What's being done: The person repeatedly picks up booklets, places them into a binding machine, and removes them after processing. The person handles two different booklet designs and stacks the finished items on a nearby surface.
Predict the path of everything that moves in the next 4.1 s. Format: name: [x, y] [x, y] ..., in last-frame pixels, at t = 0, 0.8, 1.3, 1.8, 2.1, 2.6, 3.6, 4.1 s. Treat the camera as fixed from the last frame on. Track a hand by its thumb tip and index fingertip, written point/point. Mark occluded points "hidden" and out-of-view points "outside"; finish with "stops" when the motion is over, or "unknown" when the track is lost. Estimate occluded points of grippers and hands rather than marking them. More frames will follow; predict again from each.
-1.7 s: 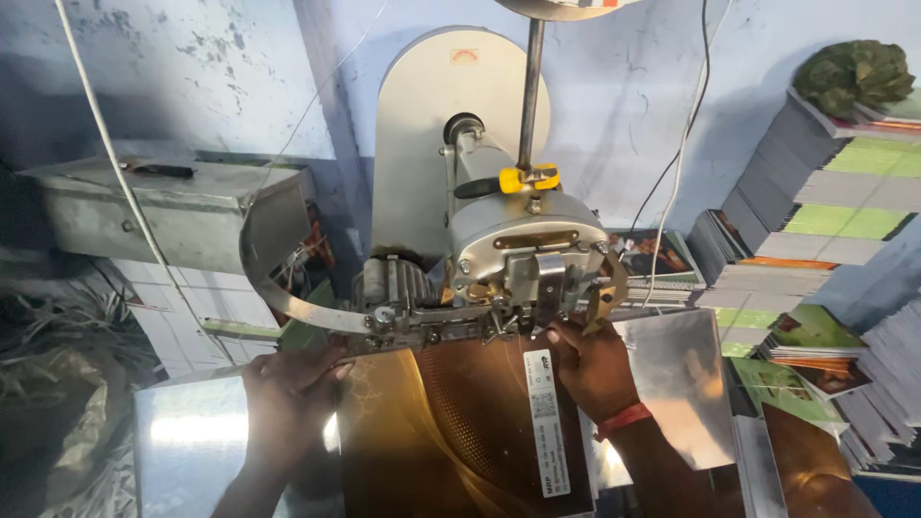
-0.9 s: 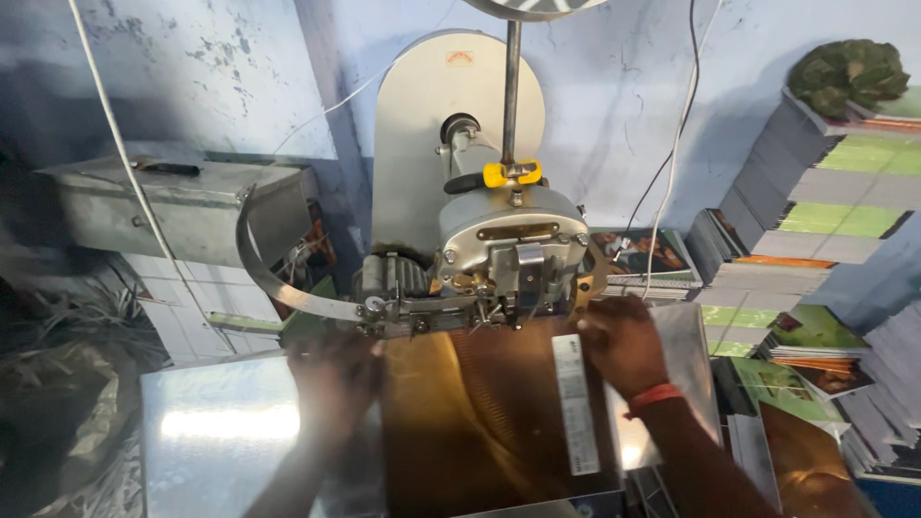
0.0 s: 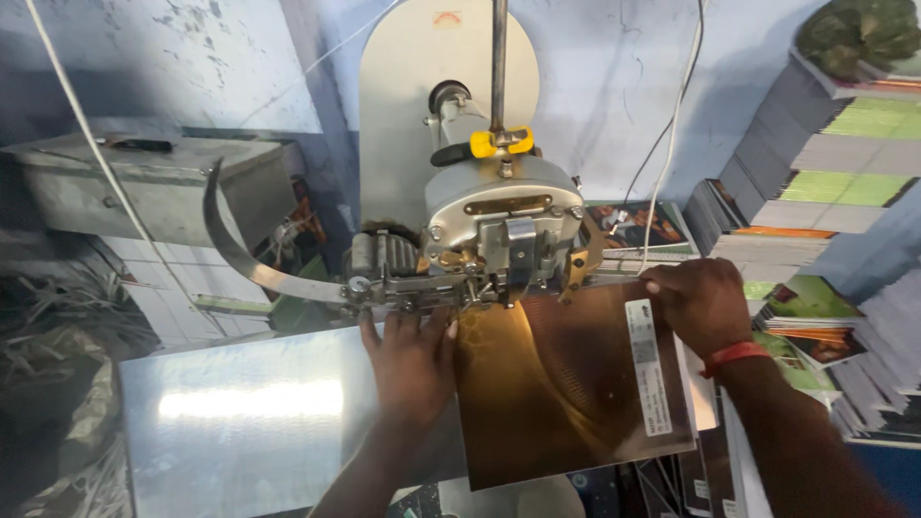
brown and gold glossy booklet: [573, 386] [617, 380] [867, 244] [789, 437] [789, 437] [789, 437] hidden hidden
left hand: [445, 333]/[442, 306] [457, 333]/[442, 301] [450, 343]/[438, 300] [453, 341]/[437, 301] [451, 342]/[440, 298] [438, 375]/[426, 326] outside outside
right hand: [647, 285]/[646, 281] [632, 319]/[629, 294] outside [833, 358]/[845, 346] [648, 326]/[657, 295] [497, 379]/[514, 323] [285, 472]/[257, 434] [305, 459]/[282, 418]

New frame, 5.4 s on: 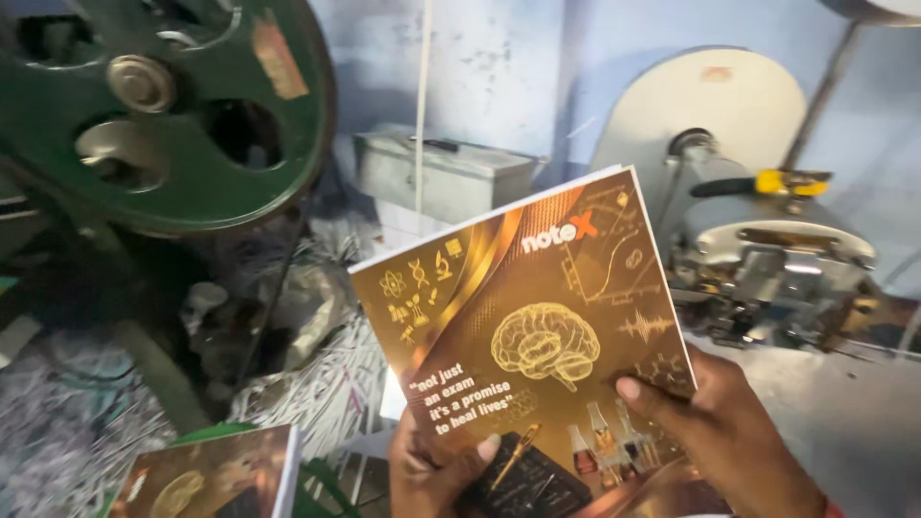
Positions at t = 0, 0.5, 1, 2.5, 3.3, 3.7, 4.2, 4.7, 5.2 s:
brown and gold glossy booklet: [530, 345] [635, 377] [606, 405] [483, 373] [520, 393] [534, 391] [533, 400] [595, 405] [635, 418]
left hand: [491, 442]/[454, 369] [609, 394]/[635, 346] [510, 372]/[527, 346] [385, 298]/[377, 286] [437, 293]/[432, 290] [430, 290]/[431, 283] [446, 300]/[445, 291] [506, 307]/[510, 297] [540, 313]/[548, 301]
right hand: [619, 384]/[609, 354] [704, 425]/[720, 389] [706, 438]/[701, 405] [581, 349]/[575, 337] [627, 336]/[650, 342] [582, 353]/[589, 337] [554, 357]/[559, 315] [650, 378]/[663, 339] [779, 355]/[775, 342]

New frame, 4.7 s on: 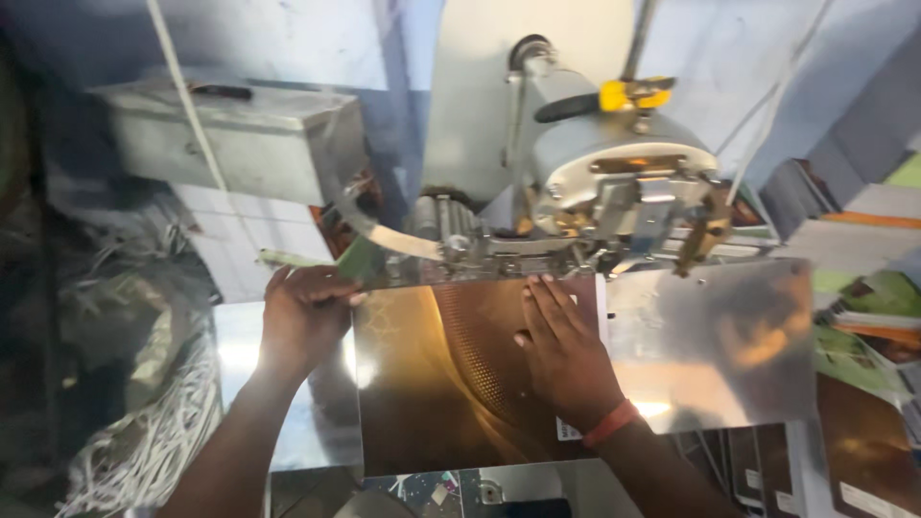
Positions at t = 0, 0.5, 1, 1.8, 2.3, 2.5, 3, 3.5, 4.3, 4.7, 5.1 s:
brown and gold glossy booklet: [478, 374] [518, 376] [527, 373] [616, 364] [674, 362] [670, 366] [881, 262] [875, 429] [875, 429] hidden hidden
left hand: [352, 300]/[354, 287] [389, 300]/[395, 283] [412, 296]/[412, 280] [494, 296]/[494, 277] [552, 297]/[546, 276] [546, 298]/[541, 274] [529, 302]/[525, 269] [508, 310]/[501, 288] [424, 392]/[433, 341] [258, 496]/[251, 439] outside
right hand: [521, 336]/[526, 292] [634, 274]/[628, 262] [644, 276]/[641, 259] [725, 263]/[720, 257] [771, 260]/[770, 256] [717, 286]/[711, 251] outside outside [590, 359]/[577, 346] [454, 409]/[444, 403] [416, 428]/[402, 420]

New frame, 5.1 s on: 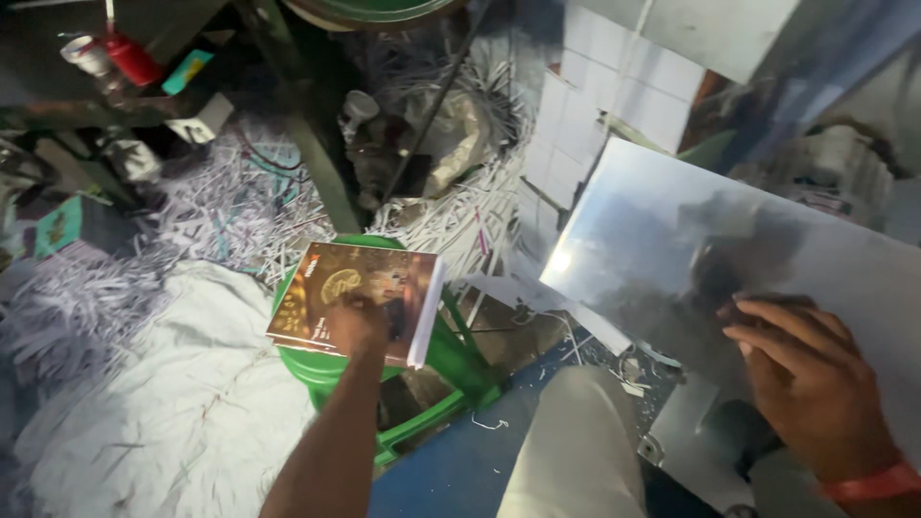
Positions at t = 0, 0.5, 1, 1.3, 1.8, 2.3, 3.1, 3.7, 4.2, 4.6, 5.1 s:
brown and gold glossy booklet: [357, 302] [354, 301] [358, 234] [457, 199] [894, 246] outside outside [613, 209] [708, 234] [728, 262] [731, 241]
left hand: [372, 298]/[354, 294] [348, 319]/[329, 333] [349, 264]/[332, 252] [431, 264]/[401, 241] [624, 277]/[576, 206] outside [661, 285]/[669, 245] [429, 201]/[422, 185] [537, 141]/[533, 143] [581, 148]/[580, 136] [593, 148]/[596, 135]
right hand: [745, 341]/[735, 324] [742, 330]/[742, 326] [731, 306]/[732, 285] [699, 286]/[713, 234] [870, 313]/[891, 268] outside outside [729, 467]/[729, 336] [768, 288]/[767, 252] [887, 254]/[878, 251] [818, 289]/[841, 261]

